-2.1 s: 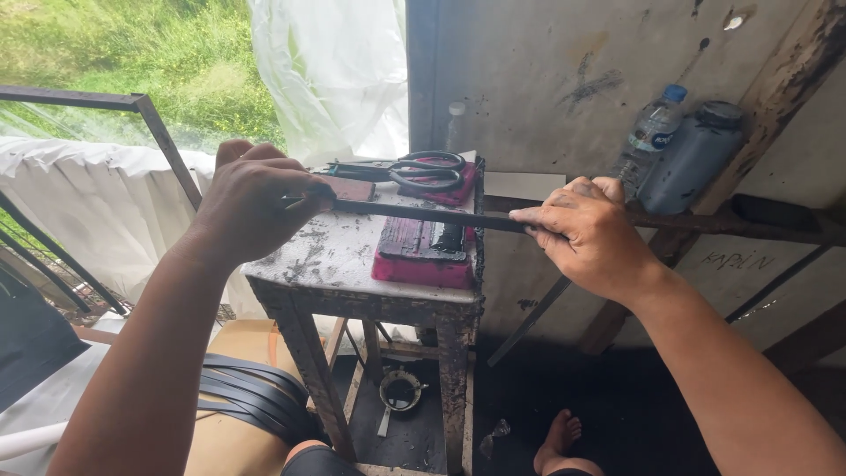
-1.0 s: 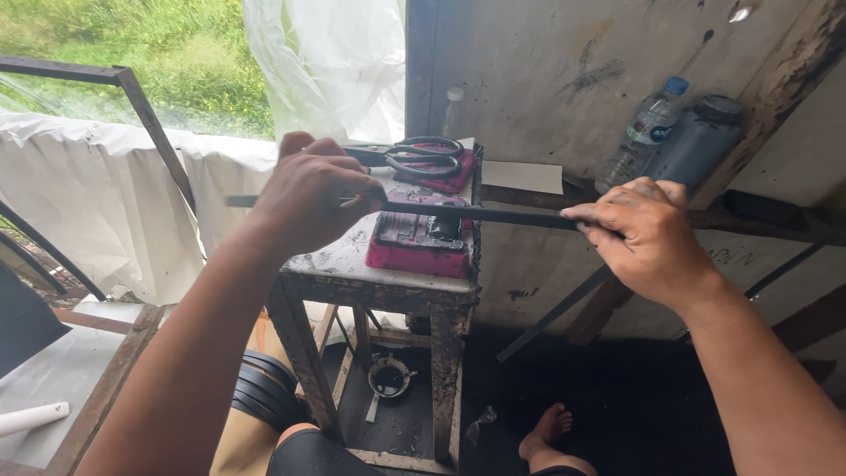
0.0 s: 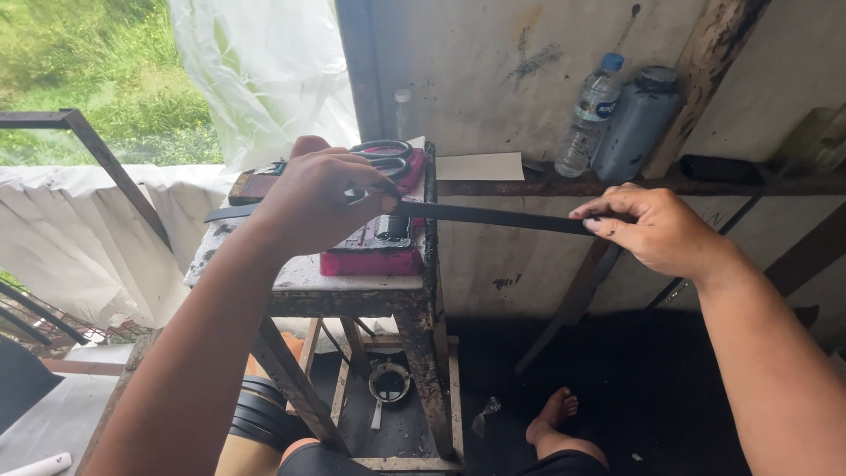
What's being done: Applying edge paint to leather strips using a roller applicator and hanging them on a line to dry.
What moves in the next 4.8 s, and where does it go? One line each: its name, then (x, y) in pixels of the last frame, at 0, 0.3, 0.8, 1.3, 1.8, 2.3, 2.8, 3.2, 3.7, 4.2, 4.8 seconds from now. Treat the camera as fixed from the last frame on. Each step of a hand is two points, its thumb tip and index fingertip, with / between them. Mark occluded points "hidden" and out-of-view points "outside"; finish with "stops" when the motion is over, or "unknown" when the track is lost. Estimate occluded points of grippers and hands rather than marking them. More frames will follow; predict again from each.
black leather strip: (555, 225) (559, 234) (545, 240) (536, 229) (491, 218) (450, 207) (427, 207) (436, 211) (506, 210) (566, 211) (583, 237)
left hand: (393, 196)/(393, 206) (393, 198)/(393, 195) (409, 202)/(409, 192) (426, 205)/(428, 196) (376, 209)/(385, 195) (250, 210)/(253, 202) (241, 213)/(242, 212) (258, 216)/(259, 215) (333, 213)/(328, 225) (395, 211)/(392, 213) (413, 186)/(393, 202)
right hand: (590, 223)/(571, 216) (584, 231)/(565, 229) (572, 239)/(542, 248) (548, 211)/(514, 221) (518, 218)/(499, 213) (478, 207)/(464, 205) (458, 205)/(440, 204) (474, 207)/(454, 206) (548, 211)/(525, 203) (606, 213)/(586, 201) (606, 233)/(587, 239)

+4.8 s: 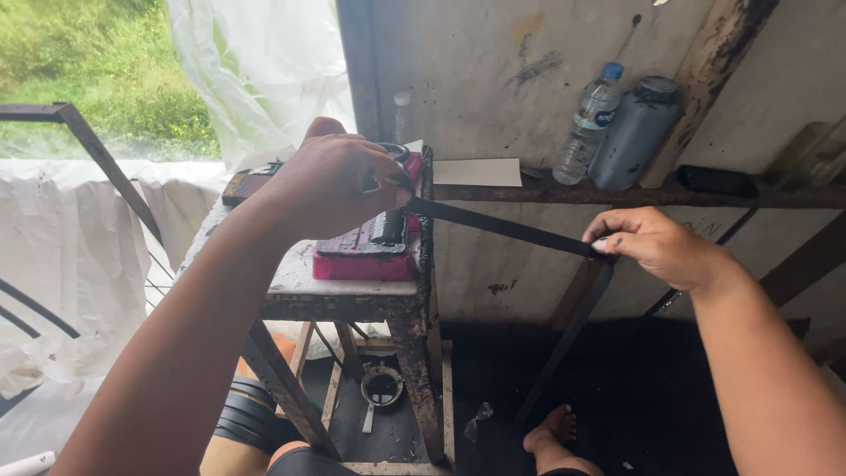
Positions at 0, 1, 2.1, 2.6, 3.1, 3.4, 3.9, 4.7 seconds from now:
black leather strip: (579, 247) (533, 216) (465, 207) (486, 213) (561, 216) (592, 219) (616, 219) (545, 216)
left hand: (408, 192)/(388, 207) (373, 184)/(380, 181) (284, 203)/(282, 211) (311, 216)/(308, 221) (385, 215)/(381, 214) (410, 218)/(407, 210) (435, 220)/(423, 221) (358, 189)/(354, 205)
right hand: (601, 243)/(583, 248) (549, 210)/(533, 213) (496, 205)/(481, 200) (518, 216)/(497, 205) (598, 218)/(580, 207) (625, 217)/(610, 207) (649, 216)/(634, 205) (574, 220)/(556, 207)

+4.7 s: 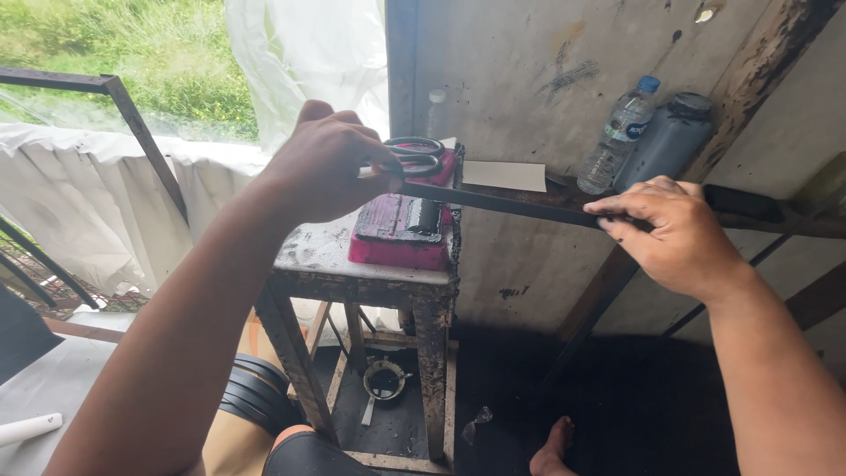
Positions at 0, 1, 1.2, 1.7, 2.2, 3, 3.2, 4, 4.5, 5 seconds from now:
black leather strip: (582, 218) (446, 198) (436, 199) (465, 206) (557, 213) (662, 214) (681, 226) (648, 205) (627, 210) (622, 241)
left hand: (403, 178)/(397, 192) (269, 182)/(266, 187) (258, 184)/(254, 188) (290, 192)/(284, 211) (384, 194)/(379, 202) (472, 206)/(463, 200) (482, 209)/(473, 200) (552, 294)/(542, 297) (536, 292)/(534, 292) (519, 340)/(502, 358)
right hand: (606, 226)/(590, 211) (477, 198)/(465, 198) (467, 200)/(453, 199) (495, 204)/(474, 200) (590, 217)/(572, 208) (696, 213)/(682, 201) (717, 224)/(698, 218) (659, 215)/(645, 206) (636, 213)/(626, 203) (639, 227)/(630, 212)

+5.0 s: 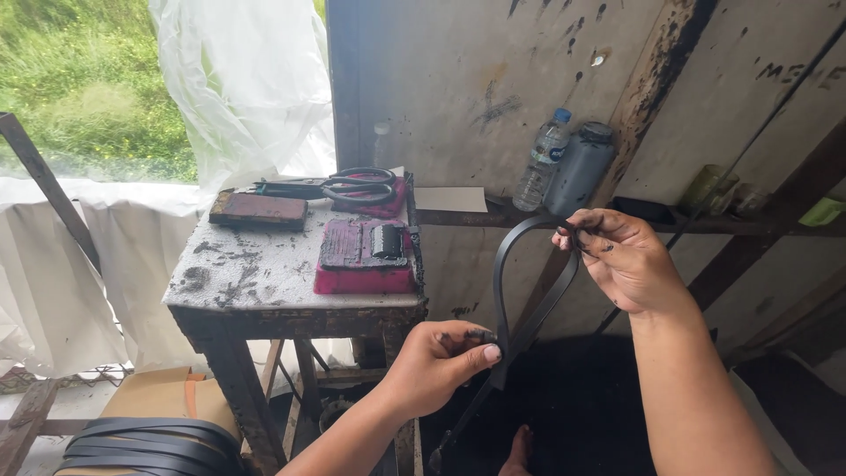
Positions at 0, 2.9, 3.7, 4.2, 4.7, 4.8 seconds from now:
black leather strip: (575, 249) outside outside outside outside outside
left hand: (501, 348)/(486, 368) outside outside outside outside outside
right hand: (584, 235)/(575, 223) outside outside outside outside outside

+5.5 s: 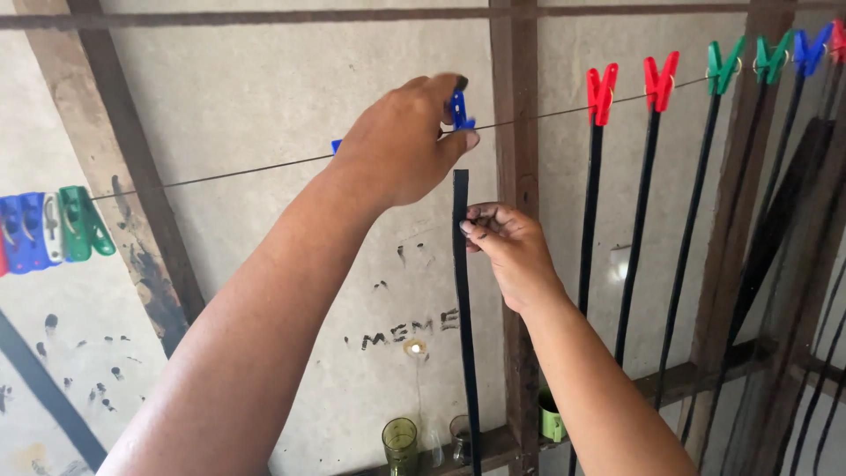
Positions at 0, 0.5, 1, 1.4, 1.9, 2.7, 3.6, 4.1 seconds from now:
black leather strip: (467, 337) (477, 332) (483, 324) (483, 323) (495, 322) (533, 325) (528, 327) (524, 334)
blue clothespin: (459, 111) (473, 124) (476, 134) (474, 131) (482, 131) (541, 124) (539, 114) (566, 121)
left hand: (468, 136)/(460, 98) (492, 101)/(450, 135) (490, 101)/(437, 135) (494, 106)/(435, 137) (504, 109)/(443, 135) (563, 97)/(512, 133) (558, 107)/(503, 116) (527, 277)/(479, 200)
right hand: (467, 225)/(469, 218) (476, 221)/(480, 213) (483, 211)/(485, 201) (482, 208)/(483, 197) (493, 348)/(479, 336) (535, 452)/(542, 433) (529, 475)/(539, 455) outside/(540, 464)

